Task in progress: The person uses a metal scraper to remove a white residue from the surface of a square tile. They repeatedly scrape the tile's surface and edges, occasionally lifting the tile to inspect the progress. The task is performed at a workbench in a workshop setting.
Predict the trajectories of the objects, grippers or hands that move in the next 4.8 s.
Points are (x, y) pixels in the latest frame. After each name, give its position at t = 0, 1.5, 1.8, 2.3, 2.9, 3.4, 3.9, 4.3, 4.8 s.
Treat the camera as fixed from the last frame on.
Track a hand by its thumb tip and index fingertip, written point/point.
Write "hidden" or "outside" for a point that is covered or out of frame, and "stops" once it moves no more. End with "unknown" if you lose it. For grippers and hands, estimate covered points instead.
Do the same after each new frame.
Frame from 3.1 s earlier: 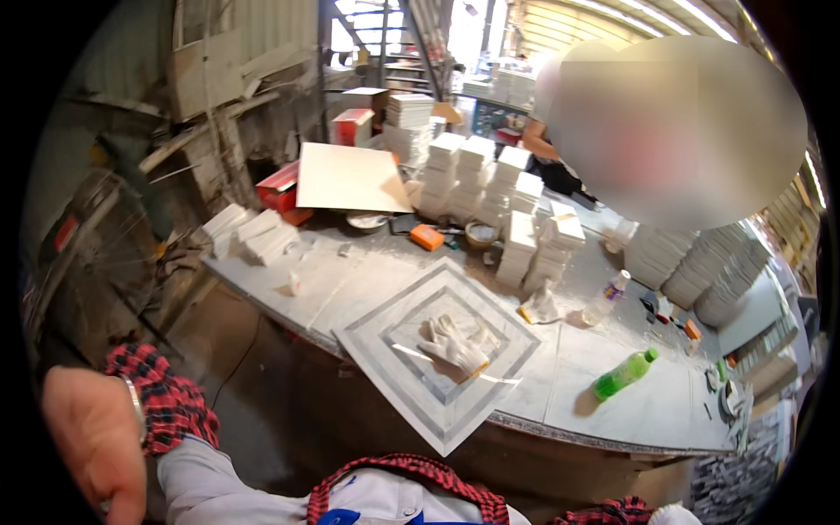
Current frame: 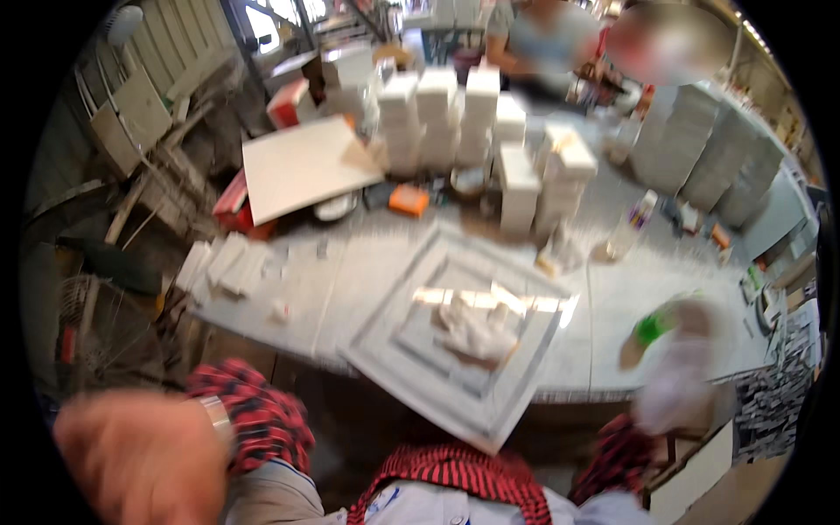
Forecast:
left hand: outside/(112, 503) (473, 370)/(472, 366) (465, 378)/(465, 371) (452, 356)/(462, 340) (421, 317)/(428, 297) (462, 339)/(471, 303) (494, 341)/(512, 320) (477, 312)/(488, 292) (471, 282)/(484, 252)
right hand: (640, 335)/(650, 308) (477, 359)/(477, 352) (473, 362)/(474, 354) (447, 366)/(451, 355) (432, 360)/(426, 345) (441, 348)/(449, 344) (456, 332)/(458, 326) (464, 334)/(480, 328) (448, 362)/(459, 363)

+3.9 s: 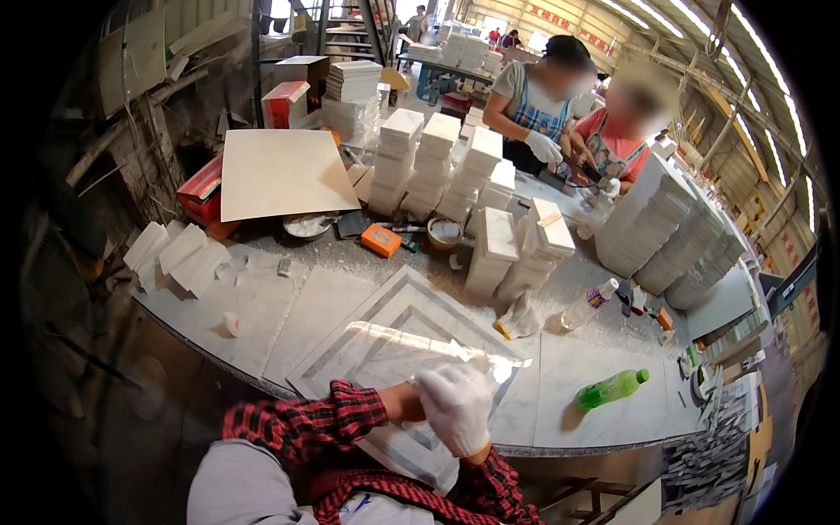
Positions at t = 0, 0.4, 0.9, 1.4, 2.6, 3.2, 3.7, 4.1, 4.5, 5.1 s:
square marble tile with grey borders: (404, 362) (404, 362) (404, 362) (404, 362) (404, 362) (409, 373) (414, 372) stops
left hand: (447, 395)/(464, 376) (433, 365)/(444, 348) (437, 338)/(454, 311) (440, 344)/(466, 333) (395, 361)/(422, 369) (338, 369)/(338, 358) (348, 374)/(335, 354) (340, 366)/(332, 352) (326, 363)/(327, 351) (331, 381)/(319, 359)
right hand: (420, 385)/(424, 380) (423, 387)/(440, 383) (407, 412)/(418, 414) (385, 440)/(398, 443) (332, 461)/(342, 456) (411, 449)/(413, 444) (457, 469)/(462, 476) (468, 461)/(473, 479) (470, 466)/(469, 481) (464, 461)/(452, 461)

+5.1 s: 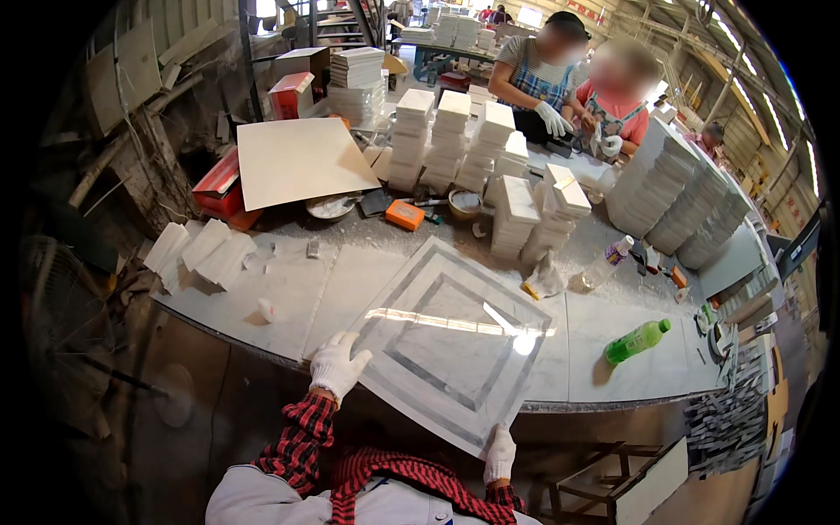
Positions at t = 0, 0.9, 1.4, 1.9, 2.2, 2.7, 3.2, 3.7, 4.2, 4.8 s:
square marble tile with grey borders: (449, 341) (443, 346) (437, 352) stops
left hand: (367, 356)/(353, 336) (369, 366)/(344, 343) (367, 384)/(343, 360) (367, 384)/(345, 361) (367, 383)/(346, 362) (368, 383)/(347, 362) (368, 384)/(347, 363) (369, 384)/(348, 364) (367, 384)/(346, 364) (367, 387)/(351, 370)

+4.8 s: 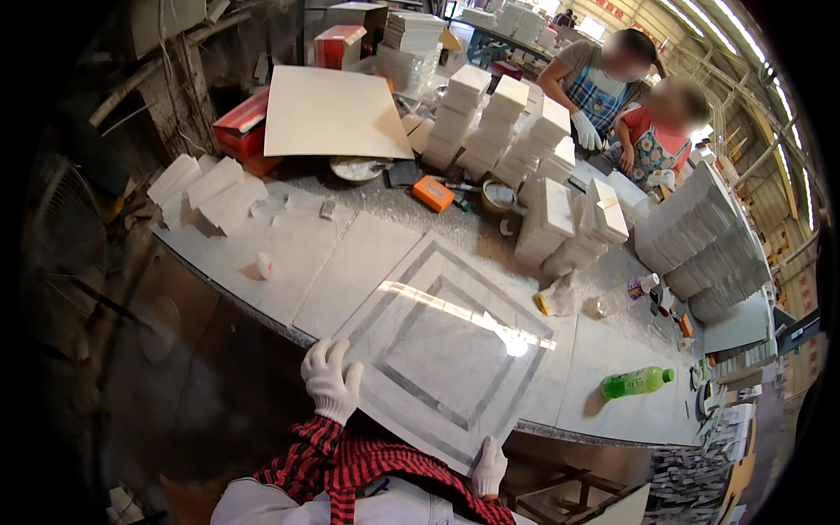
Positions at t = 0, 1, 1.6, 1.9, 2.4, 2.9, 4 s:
flat metal scraper blade: (499, 328) (499, 328) (499, 328) (499, 328) (498, 326) (525, 373) (554, 355)
left hand: (356, 367)/(343, 346) (360, 364)/(347, 339) (360, 367)/(349, 339) (356, 370)/(345, 340) (359, 368)/(347, 339) (356, 364)/(344, 335) (479, 330)/(485, 298)
right hand: (491, 438)/(478, 446) (493, 436)/(483, 435) (494, 435)/(485, 438) (526, 409)/(533, 408) (497, 329)/(502, 329) (521, 377)/(525, 381) (549, 364)/(551, 364)

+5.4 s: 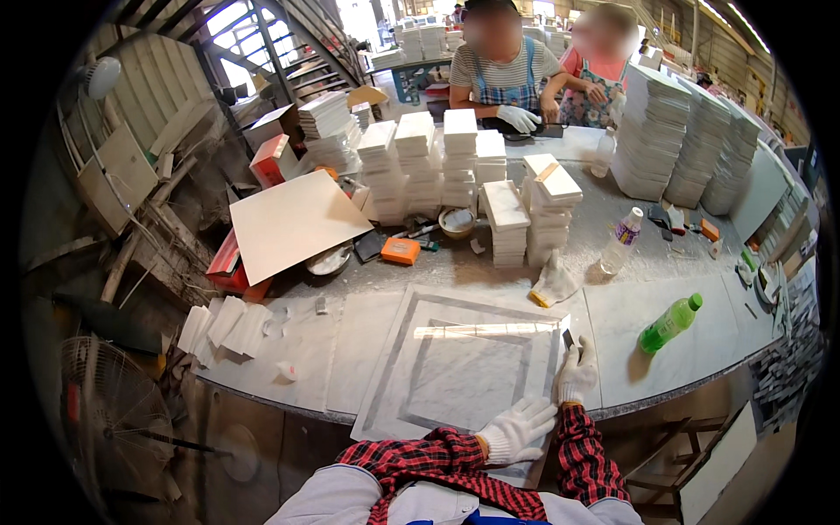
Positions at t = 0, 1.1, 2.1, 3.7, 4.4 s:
square marble tile with grey borders: (462, 375) (469, 387) (465, 397) (466, 381) (465, 386)
flat metal scraper blade: (568, 340) (568, 342) (563, 340) (574, 264) (552, 342)
left hand: (538, 452)/(551, 418) (396, 422)/(374, 397) (506, 488)/(515, 472) (385, 428)/(363, 414) (385, 431)/(363, 415)
right hand: (575, 348)/(582, 338) (572, 343)/(579, 333) (568, 341)/(574, 330) (586, 278)/(589, 267) (567, 337)/(564, 332)

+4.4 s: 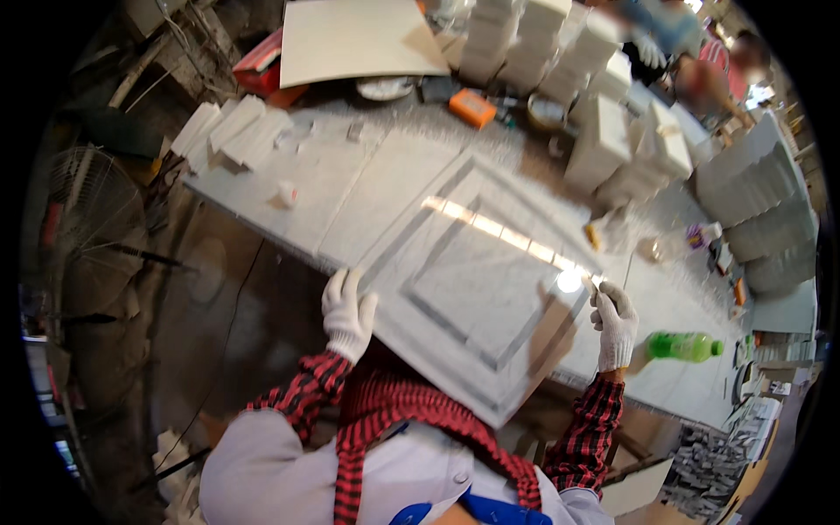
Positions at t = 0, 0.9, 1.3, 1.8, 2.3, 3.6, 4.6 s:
flat metal scraper blade: (595, 290) (569, 313) (573, 316) (574, 306) (669, 140) (563, 244) (567, 236)
left hand: (371, 298)/(353, 272) (377, 295)/(359, 268) (376, 299)/(360, 271) (422, 274)/(427, 249) (441, 260)/(452, 233) (478, 198)/(484, 173) (413, 258)/(418, 224)
right hand: (602, 291)/(599, 283) (576, 325)/(580, 320) (578, 325)/(581, 318) (584, 314)/(590, 306) (673, 134)/(672, 128) (575, 250)/(577, 243) (579, 239)/(581, 232)

